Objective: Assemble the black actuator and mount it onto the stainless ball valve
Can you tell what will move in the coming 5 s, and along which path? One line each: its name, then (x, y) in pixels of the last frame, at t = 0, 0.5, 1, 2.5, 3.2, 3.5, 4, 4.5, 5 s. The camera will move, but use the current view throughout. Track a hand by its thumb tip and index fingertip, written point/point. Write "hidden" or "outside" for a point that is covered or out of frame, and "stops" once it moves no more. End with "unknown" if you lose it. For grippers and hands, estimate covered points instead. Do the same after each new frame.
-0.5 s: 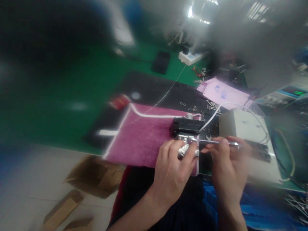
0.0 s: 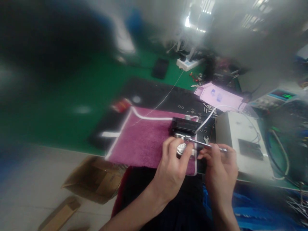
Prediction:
black actuator with stainless ball valve: (184, 135) (179, 140) (180, 141) (180, 140) (182, 143) (182, 147) (178, 140) stops
slim steel wrench: (206, 145) (199, 158) (212, 154) (201, 156) (196, 149) (191, 147) (190, 148) (204, 149) (196, 133)
left hand: (185, 155)/(193, 144) (175, 160)/(185, 152) (176, 161)/(185, 153) (175, 159)/(182, 151) (191, 159)/(188, 124) (183, 164)/(194, 131) (184, 160)/(190, 132) (186, 167)/(182, 132) (170, 144)/(169, 148)
right hand: (214, 147)/(216, 147) (205, 164)/(204, 164) (219, 160)/(220, 159) (201, 162)/(203, 162) (213, 157)/(205, 159) (209, 154)/(200, 156) (202, 150)/(198, 155) (215, 154)/(203, 153) (193, 140)/(200, 131)

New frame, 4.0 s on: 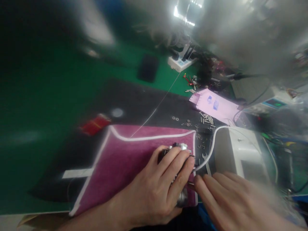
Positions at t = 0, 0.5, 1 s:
black actuator with stainless ball valve: (177, 172) (181, 181) (177, 178)
slim steel wrench: (193, 185) (212, 190) (212, 193)
left hand: (186, 202)/(192, 163) (190, 216)/(184, 172) (167, 181)/(166, 187)
right hand: (210, 193)/(203, 195) (227, 199)/(212, 199) (210, 212)/(215, 185)

